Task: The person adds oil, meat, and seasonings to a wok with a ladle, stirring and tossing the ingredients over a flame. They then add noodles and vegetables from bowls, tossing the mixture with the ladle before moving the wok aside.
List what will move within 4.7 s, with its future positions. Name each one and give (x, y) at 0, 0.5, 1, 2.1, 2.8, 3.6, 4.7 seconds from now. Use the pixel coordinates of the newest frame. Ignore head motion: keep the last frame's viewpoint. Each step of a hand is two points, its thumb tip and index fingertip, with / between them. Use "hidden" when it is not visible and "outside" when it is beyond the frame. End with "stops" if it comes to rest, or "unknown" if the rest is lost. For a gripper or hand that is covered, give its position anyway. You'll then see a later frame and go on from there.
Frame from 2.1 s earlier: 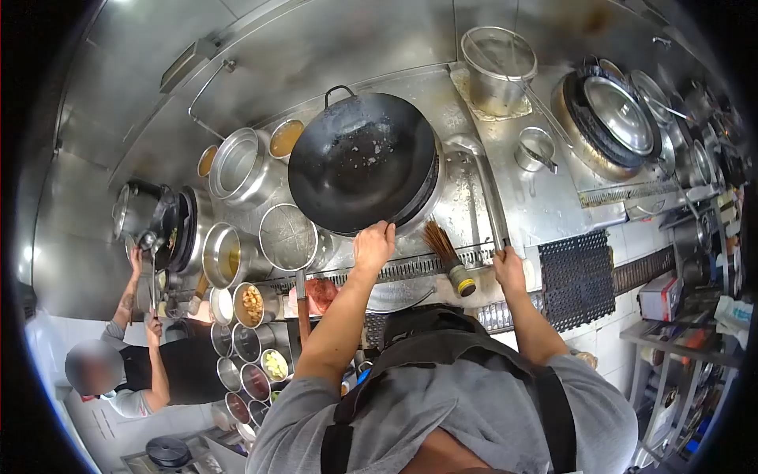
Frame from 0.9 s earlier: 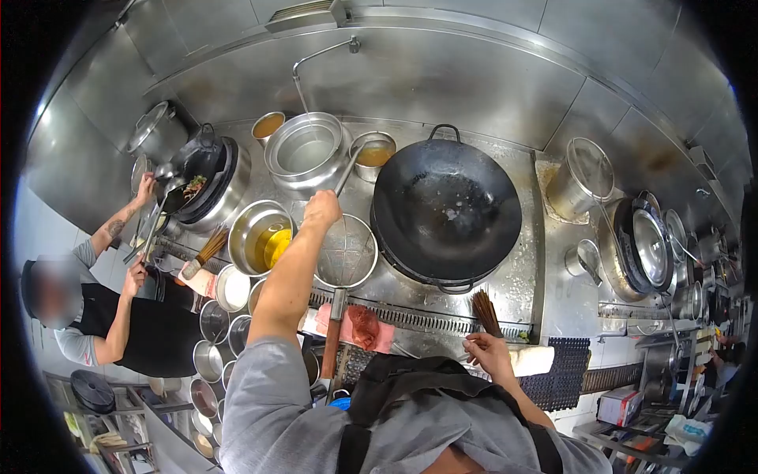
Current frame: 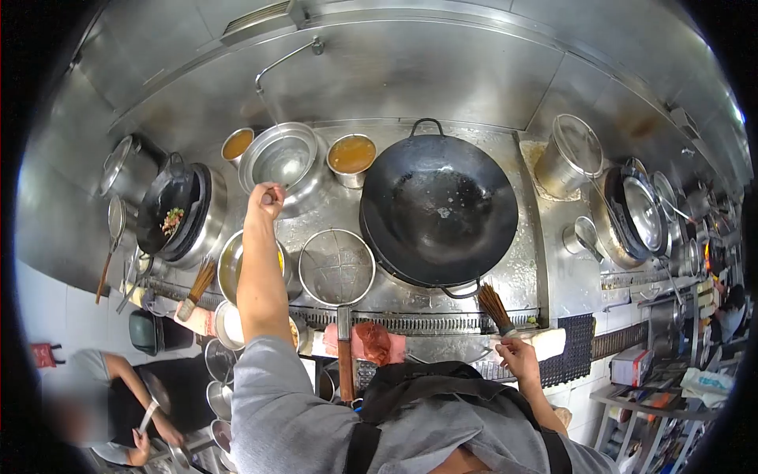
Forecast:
long steel ladle with wooden handle: (277, 175) (289, 114) (261, 157) (351, 69) (466, 107) (549, 237) (534, 320)
bamboo wok brush: (496, 310) (496, 310) (496, 310) (496, 310) (496, 310) (497, 316) (557, 224)
left hand: (276, 184)/(270, 190) (284, 129)/(280, 132) (258, 191)/(255, 197) (345, 75)/(344, 78) (471, 141)/(466, 142) (550, 278)/(543, 265) (503, 383)/(495, 361)
right hand: (499, 348)/(503, 344) (499, 338)/(502, 337) (497, 339)/(499, 339) (547, 349)/(547, 348) (566, 346)/(564, 346) (516, 341)/(520, 327) (565, 241)/(572, 230)

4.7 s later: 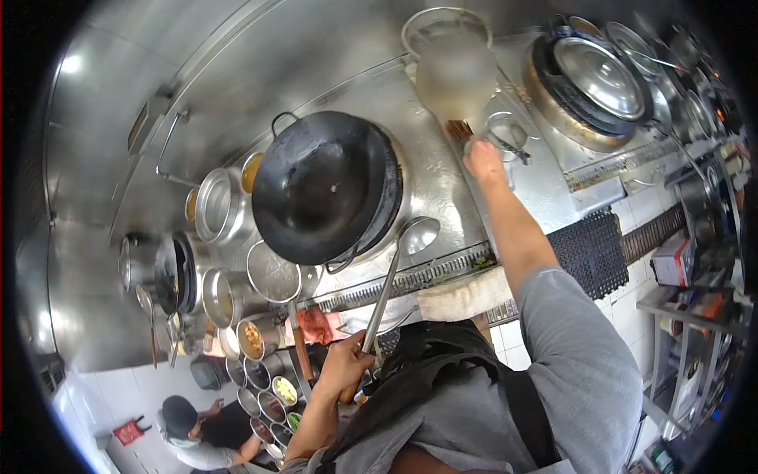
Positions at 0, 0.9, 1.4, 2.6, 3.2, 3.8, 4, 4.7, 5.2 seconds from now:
long steel ladle with wooden handle: (388, 284) (453, 247) (460, 256) (458, 237) stops
bamboo wok brush: (463, 137) (440, 262) (440, 262) (359, 287) (272, 307) (332, 296) (413, 283) (439, 277) (441, 265)
wire strainer with wooden handle: (276, 276) (276, 276) (276, 276) (260, 262) (249, 258) (262, 263) (280, 270) (281, 272) (280, 278)
left hand: (372, 358)/(368, 335) (456, 315)/(445, 288) (386, 371)/(379, 361) (276, 339)/(264, 331) (244, 331)/(240, 326) (280, 343)/(270, 332) (305, 357)/(293, 348) (288, 329)/(287, 324) (304, 355)/(292, 345)
right hand: (467, 157)/(474, 139) (465, 293)/(463, 287) (493, 313)/(493, 299) (370, 301)/(368, 280) (266, 308)/(264, 308) (335, 300)/(325, 294) (419, 295)/(413, 283) (453, 287)/(454, 287) (450, 285)/(455, 266)

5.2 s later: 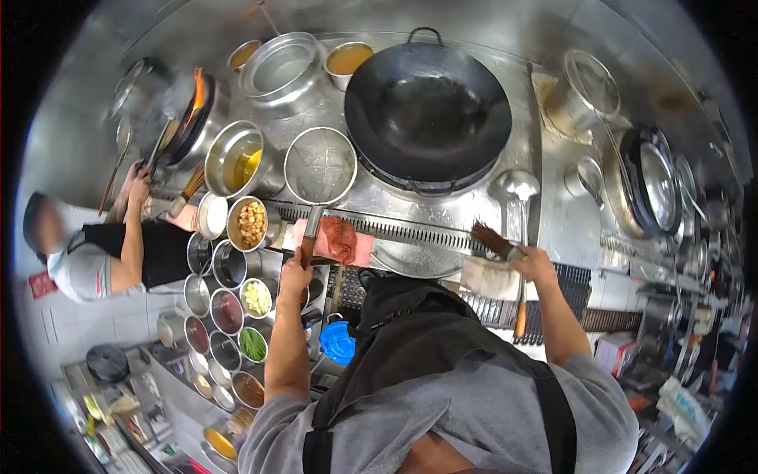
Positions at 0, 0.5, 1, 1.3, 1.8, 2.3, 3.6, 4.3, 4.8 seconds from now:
long steel ladle with wooden handle: (523, 235) (523, 235) (523, 235) (523, 235) (523, 235) (546, 239) (246, 165) (341, 157) (463, 147)
bamboo wok brush: (497, 243) (475, 239) (485, 246) (490, 249) (500, 249) (494, 246) stops
left hand: (311, 267)/(298, 250) (358, 324)/(354, 316) (402, 432)/(402, 430) (411, 426)/(410, 425) (342, 394)/(340, 388) (366, 359)/(363, 359) (341, 356)/(343, 354) (335, 340)/(332, 337) (368, 361)/(364, 356)
right hand: (514, 262)/(518, 249) (483, 253)/(487, 234) (498, 253)/(499, 238) (511, 282)/(516, 275) (499, 281)/(514, 273) (540, 300)/(539, 290) (275, 160)/(274, 155) (423, 184)/(409, 175) (511, 208)/(505, 186)

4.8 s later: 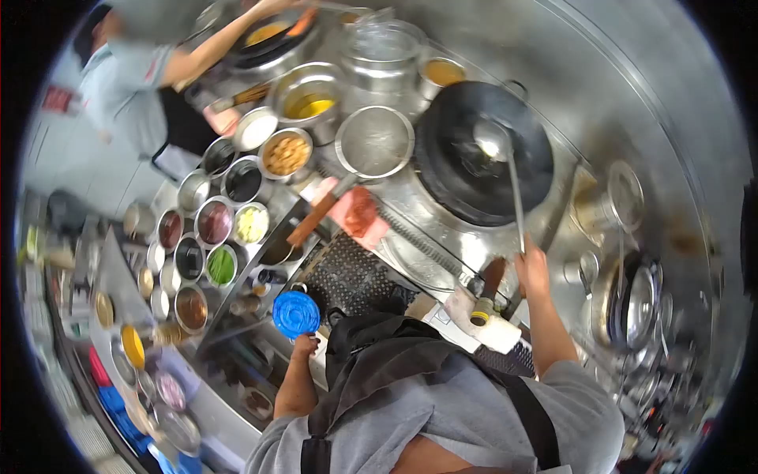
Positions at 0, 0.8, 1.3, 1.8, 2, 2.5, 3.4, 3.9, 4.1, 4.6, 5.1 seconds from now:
long steel ladle with wooden handle: (514, 187) (442, 259) (442, 259) (442, 259) (442, 259) (442, 259) (527, 229) (544, 236) (526, 217) (515, 220) (502, 252)
handful of sliced red onion: hidden hidden hidden (165, 392) (165, 396) (164, 398) (425, 142) (489, 157) stops
left hand: (319, 340)/(315, 334) (167, 388)/(160, 391) (170, 391)/(163, 385) (161, 394)/(156, 393) (156, 395)/(154, 397) (154, 394)/(152, 394) (454, 158)/(454, 142) (485, 150)/(495, 132) (425, 179)/(428, 161) (329, 381)/(325, 375) (317, 423)/(322, 422)
right hand: (523, 257)/(526, 237) (428, 272)/(424, 260) (444, 309)/(444, 299) (420, 314)/(416, 305) (418, 321)/(416, 311) (432, 321)/(432, 313) (507, 306)/(519, 287) (527, 306)/(538, 290) (522, 286)/(527, 266) (512, 276)/(520, 256) (468, 294)/(469, 281)

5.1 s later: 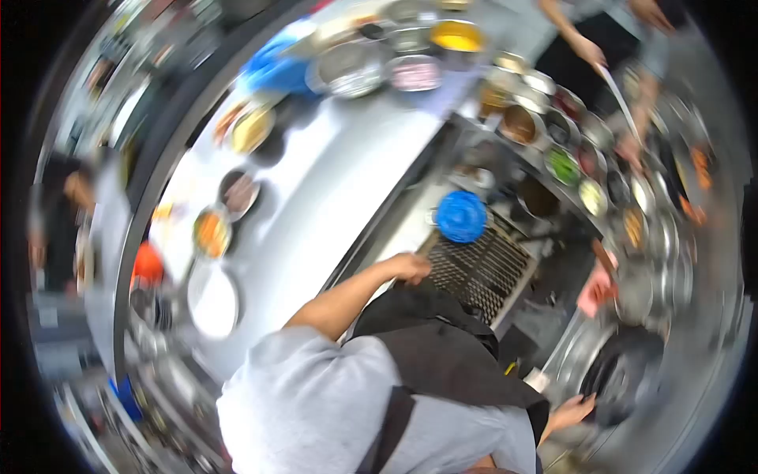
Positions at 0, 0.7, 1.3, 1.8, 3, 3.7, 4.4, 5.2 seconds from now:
long steel ladle with wooden handle: (609, 407) (591, 405) (606, 405) (602, 421) (630, 401) (622, 416) (627, 421) (585, 431)
small steel bowl for sliced meat: (238, 193) (248, 191) (555, 236) (657, 371) (424, 173) hidden hidden hidden
left hand: (425, 271)/(419, 273) (258, 203)/(258, 199) (537, 237)/(539, 228) (656, 353)/(668, 358) (431, 156)/(436, 159) (478, 170)/(478, 172) (474, 239)/(478, 244) (519, 358)/(520, 358)
right hand: (580, 395)/(589, 392) (574, 339)/(580, 331) (555, 423)/(565, 423) (549, 434)/(562, 436) (598, 407)/(599, 408) (589, 411)/(592, 415) (586, 424)/(594, 426) (533, 461)/(547, 460)

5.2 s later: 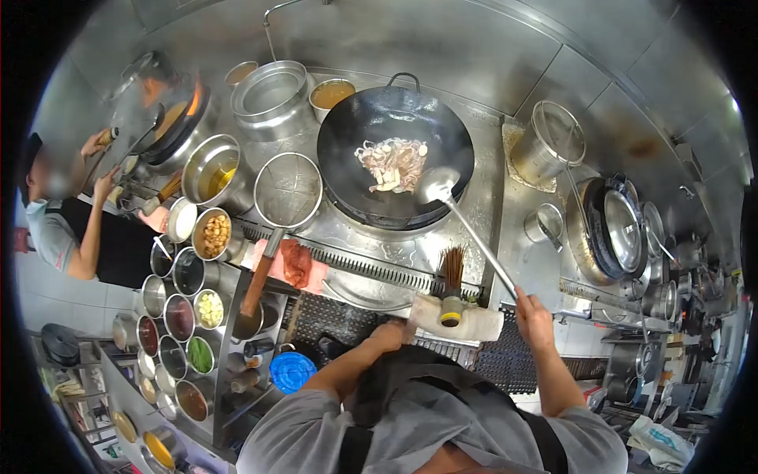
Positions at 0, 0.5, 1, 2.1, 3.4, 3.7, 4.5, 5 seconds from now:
long steel ladle with wooden handle: (474, 237) (468, 236) (449, 232) (205, 292) (363, 199) (419, 180) (184, 325) (185, 329)
left hand: (398, 337)/(400, 329) (420, 334)/(423, 324) (306, 362)/(306, 359) (302, 411)/(301, 409) (281, 384)/(282, 384) (280, 366)/(277, 359) (287, 405)/(288, 401) (288, 416)/(290, 415)
right hand: (521, 308)/(520, 288) (496, 323)/(500, 309) (477, 310)/(478, 303) (247, 314)/(234, 293) (404, 276)/(402, 241) (459, 266)/(456, 231) (239, 346)/(223, 326) (236, 345)/(216, 329)

